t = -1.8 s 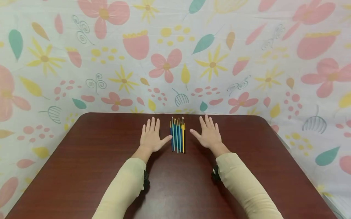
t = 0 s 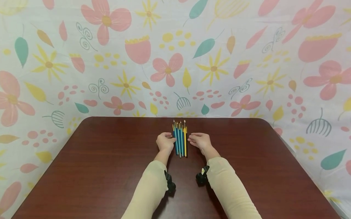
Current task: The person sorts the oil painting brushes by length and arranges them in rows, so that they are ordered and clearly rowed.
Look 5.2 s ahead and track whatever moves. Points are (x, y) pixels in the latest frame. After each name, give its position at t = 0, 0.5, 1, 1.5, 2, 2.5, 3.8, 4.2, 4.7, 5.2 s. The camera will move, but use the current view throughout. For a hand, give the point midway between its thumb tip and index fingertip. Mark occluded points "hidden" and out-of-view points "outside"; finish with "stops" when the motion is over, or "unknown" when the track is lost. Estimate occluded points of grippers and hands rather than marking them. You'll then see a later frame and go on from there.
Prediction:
short navy paintbrush: (174, 139) (175, 139) (174, 139) (174, 139) (168, 138) (161, 136) (137, 130) stops
left hand: (179, 136) (179, 136) (178, 136) (177, 136) (172, 134) (164, 132) (140, 126) stops

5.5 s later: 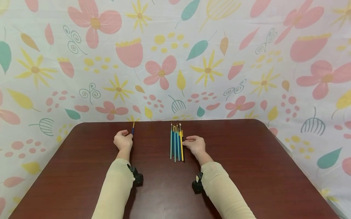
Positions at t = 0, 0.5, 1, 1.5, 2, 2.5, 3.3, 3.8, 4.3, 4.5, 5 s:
left hand: (135, 133) (137, 133) (139, 131) (148, 131) (159, 132) (170, 133) (176, 135) (176, 135) (175, 134) (175, 133) (172, 134)

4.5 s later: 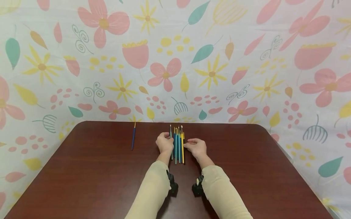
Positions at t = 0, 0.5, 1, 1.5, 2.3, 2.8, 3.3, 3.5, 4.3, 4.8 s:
long mint green paintbrush: (172, 142) (170, 143) (167, 144) (159, 148) (139, 161) (132, 169) (129, 173) (130, 174) (130, 174) (126, 176)
left hand: (177, 135) (174, 136) (171, 137) (164, 142) (144, 154) (138, 162) (135, 164) (135, 164) (137, 151) (135, 152)

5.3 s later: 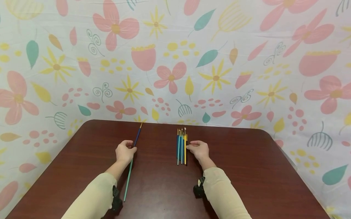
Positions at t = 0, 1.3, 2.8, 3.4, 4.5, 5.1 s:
left hand: (140, 145) (155, 138) (181, 138) (182, 137) (181, 137) (177, 137)

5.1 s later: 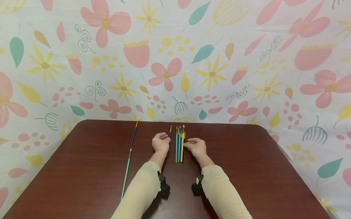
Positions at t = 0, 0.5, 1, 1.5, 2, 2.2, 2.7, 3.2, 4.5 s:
short blue paintbrush: (168, 141) (163, 137) (156, 135) (148, 133) (136, 132) (133, 132) stops
left hand: (173, 136) (167, 133) (160, 131) (152, 130) (141, 129) (138, 129) stops

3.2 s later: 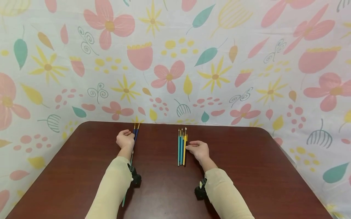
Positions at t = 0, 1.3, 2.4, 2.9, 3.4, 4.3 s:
left hand: (137, 132) (137, 132) (161, 134) (170, 137) (179, 139) (184, 141)

